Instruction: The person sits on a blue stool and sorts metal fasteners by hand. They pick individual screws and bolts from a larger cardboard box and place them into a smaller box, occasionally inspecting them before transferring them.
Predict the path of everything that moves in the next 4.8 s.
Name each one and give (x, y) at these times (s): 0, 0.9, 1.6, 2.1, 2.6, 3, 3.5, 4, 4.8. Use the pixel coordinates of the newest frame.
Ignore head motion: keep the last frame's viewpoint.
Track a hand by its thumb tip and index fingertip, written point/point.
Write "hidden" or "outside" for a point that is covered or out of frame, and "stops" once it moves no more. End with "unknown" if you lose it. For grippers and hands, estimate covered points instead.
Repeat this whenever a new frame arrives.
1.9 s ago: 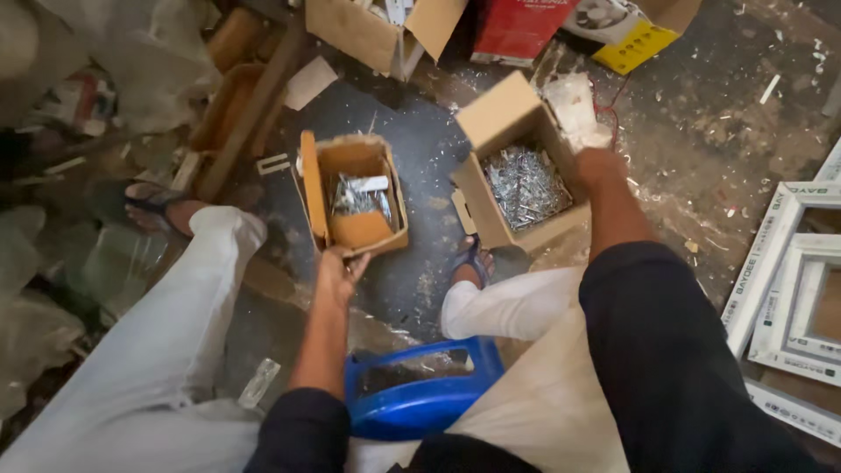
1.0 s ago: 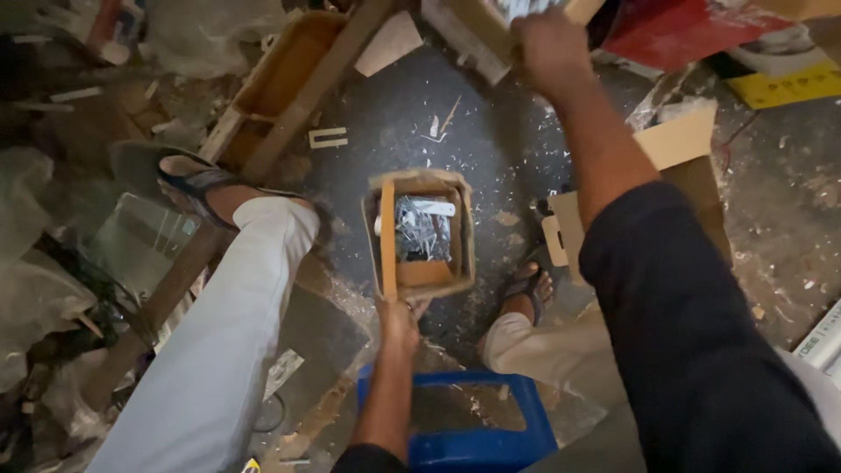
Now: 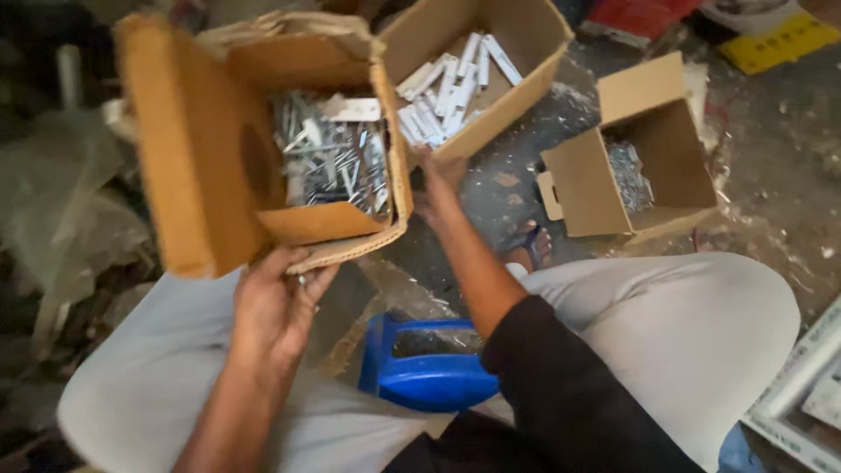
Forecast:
worn cardboard box of long screws: (289, 151) (288, 230) (321, 173) (255, 160) (371, 169) (377, 177) (374, 184) (368, 206) (355, 202)
cardboard box of white plastic strips: (463, 76) outside outside hidden hidden hidden hidden hidden hidden
yellowish cardboard box with plastic bag: hidden hidden (551, 52) (471, 133) (514, 122) (505, 146) (499, 182) stops
left hand: (294, 250)/(297, 239) (294, 299)/(288, 285) (324, 242)/(318, 220) (299, 250)/(290, 233) (367, 242)/(368, 221) (377, 252)/(380, 234) (370, 256)/(338, 243) (297, 344)/(195, 317) (421, 277)/(389, 193)

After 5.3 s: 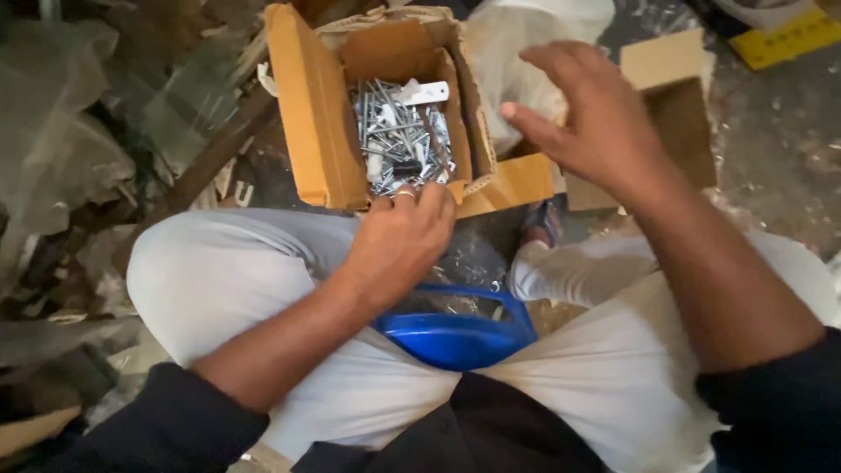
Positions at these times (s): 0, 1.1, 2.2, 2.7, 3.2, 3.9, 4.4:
worn cardboard box of long screws: (388, 118) (398, 113) (405, 119) (406, 124) (402, 126) (436, 87) (436, 87)
tall cardboard box of small screws: (664, 131) (656, 146) (778, 55) (630, 70) (573, 85) stops
left hand: (427, 225)/(432, 201) (485, 218)/(499, 156) (396, 55)/(374, 1) (334, 91)/(324, 32) (333, 103)/(334, 45) outside (553, 188)/(566, 150)
right hand: (506, 120)/(529, 58) (608, 168)/(621, 172) (813, 64)/outside (672, 84)/(723, 107) (518, 162)/(542, 170) (573, 90)/(557, 74) (639, 66)/(678, 19)

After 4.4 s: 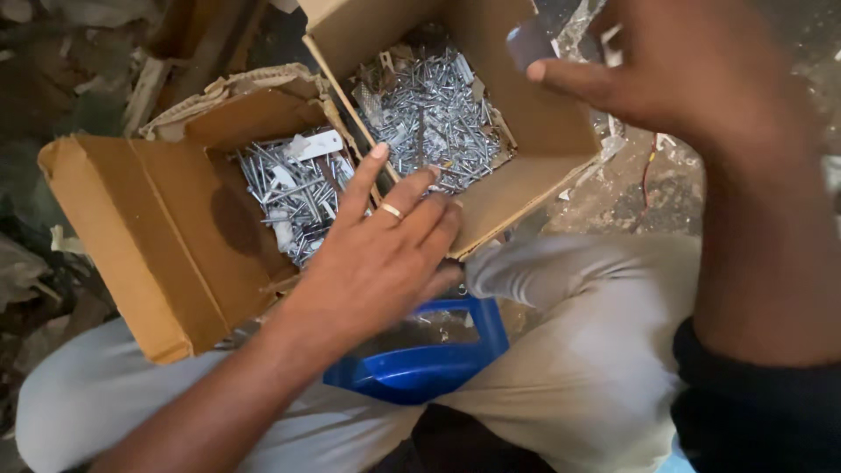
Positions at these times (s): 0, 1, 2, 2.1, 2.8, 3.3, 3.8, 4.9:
tall cardboard box of small screws: (447, 118) (447, 118) (438, 134) (437, 136) (434, 125) (434, 125) (434, 125) (444, 123)
long rusty metal rod: (420, 135) (420, 135) hidden hidden (437, 68) (363, 81) (287, 137) hidden
left hand: (446, 252)/(453, 205) (402, 257)/(420, 228) (416, 107)/(408, 97) (406, 109)/(401, 96) (372, 85)/(365, 59) (277, 85)/(275, 53) (248, 98)/(241, 66) (363, 187)/(363, 155)
right hand: (526, 78)/(564, 9) (546, 92)/(534, 39) unknown

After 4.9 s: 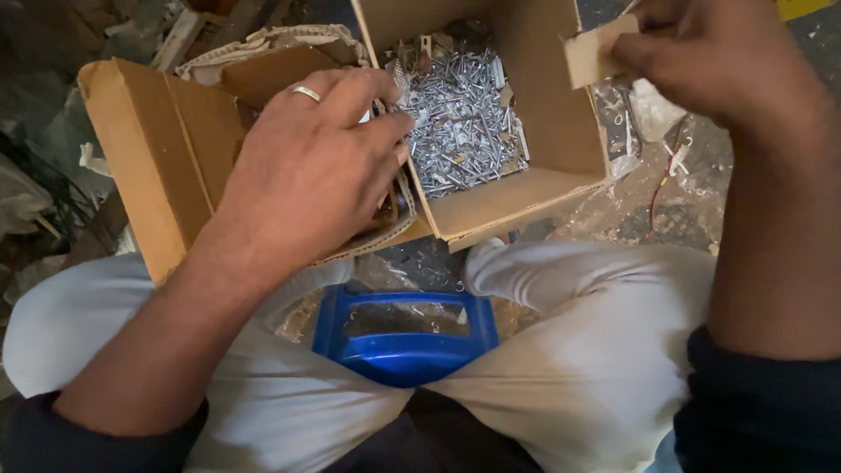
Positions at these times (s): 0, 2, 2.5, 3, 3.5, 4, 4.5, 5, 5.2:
tall cardboard box of small screws: (480, 112) hidden (452, 95) stops
small bunch of silver screws: hidden hidden hidden hidden hidden hidden (522, 56) (499, 84) (504, 93)
silver screw: hidden hidden hidden hidden hidden hidden (482, 90) (474, 94) (452, 97)
left hand: (400, 156)/(404, 125) (379, 116)/(376, 99) outside outside outside outside (438, 125)/(444, 52) (435, 114)/(447, 79) (408, 86)/(434, 79)

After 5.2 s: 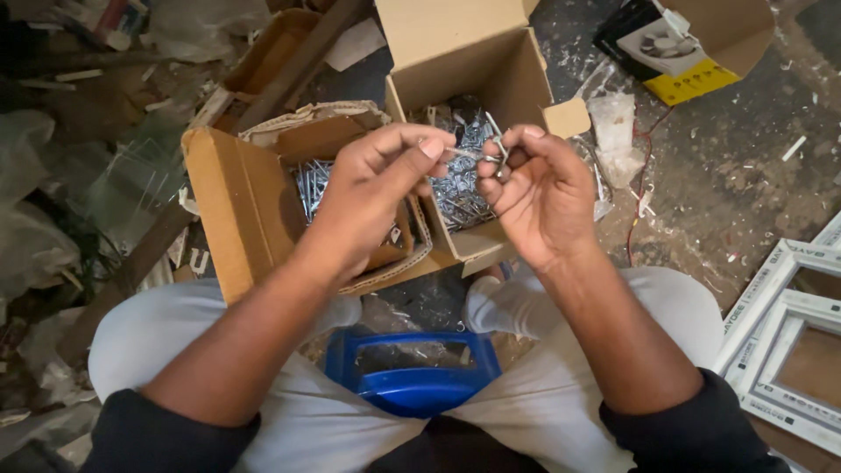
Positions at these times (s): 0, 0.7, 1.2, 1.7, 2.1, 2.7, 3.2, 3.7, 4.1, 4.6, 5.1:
small bunch of silver screws: (499, 151) (514, 159) (496, 189) (514, 169) (495, 180) (499, 177) (489, 170) (486, 174) (497, 170) stops
silver screw: hidden (505, 134) (476, 162) hidden hidden hidden hidden hidden hidden hidden hidden
silver screw: hidden hidden hidden hidden (481, 182) (432, 170) hidden hidden hidden hidden hidden
silver screw: hidden hidden hidden hidden hidden hidden (479, 172) (465, 185) (451, 177) hidden hidden
left hand: (431, 147)/(448, 142) (378, 173)/(368, 146) (450, 174)/(451, 160) (394, 169)/(387, 143) (468, 208)/(459, 187) (416, 180)/(406, 170) (425, 197)/(419, 159) (454, 205)/(445, 187) (431, 180)/(428, 167) (384, 177)/(382, 135) (457, 203)/(474, 177)
right hand: (535, 131)/(513, 142) (541, 137)/(527, 138) (514, 157)/(493, 150) (526, 158)/(528, 136) (502, 171)/(502, 151) (508, 171)/(504, 146) (491, 167)/(503, 146) (478, 177)/(492, 151) (520, 135)/(499, 130) (546, 129)/(504, 118) (525, 133)/(469, 128)

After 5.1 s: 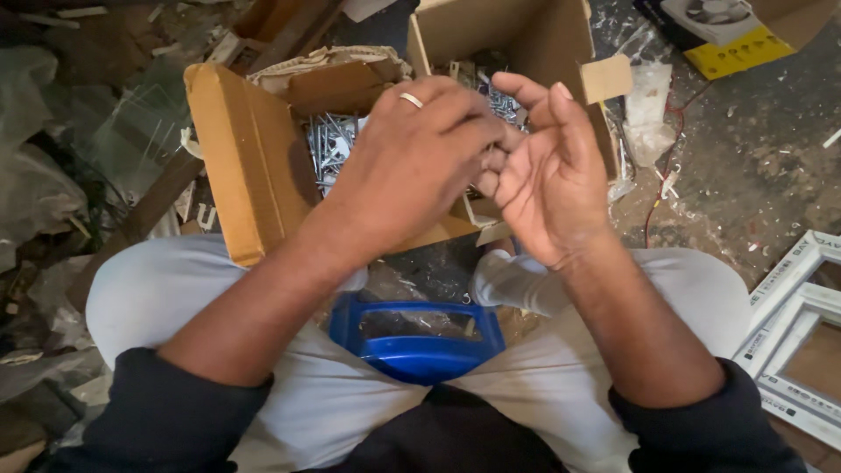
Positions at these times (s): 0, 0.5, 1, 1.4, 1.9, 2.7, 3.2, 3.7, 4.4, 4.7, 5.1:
handful of screws with white plastic bit: hidden hidden hidden hidden hidden hidden hidden (522, 97) (524, 110) (518, 115) (512, 119)
left hand: (481, 165)/(503, 137) (401, 123)/(399, 94) (482, 167)/(488, 140) (486, 177)/(489, 153) (365, 163)/(377, 118) (381, 158)/(391, 120) (392, 164)/(396, 117) (396, 149)/(396, 106) (511, 149)/(515, 110) (523, 148)/(519, 128) (512, 151)/(505, 138)
right hand: (563, 90)/(500, 82) (614, 76)/(561, 61) (660, 88)/(535, 48) (658, 83)/(536, 44) (526, 107)/(531, 84) (505, 115)/(490, 94) (509, 106)/(502, 97) (520, 105)/(510, 85) (570, 101)/(527, 87) (580, 104)/(517, 93) (571, 108)/(511, 92)

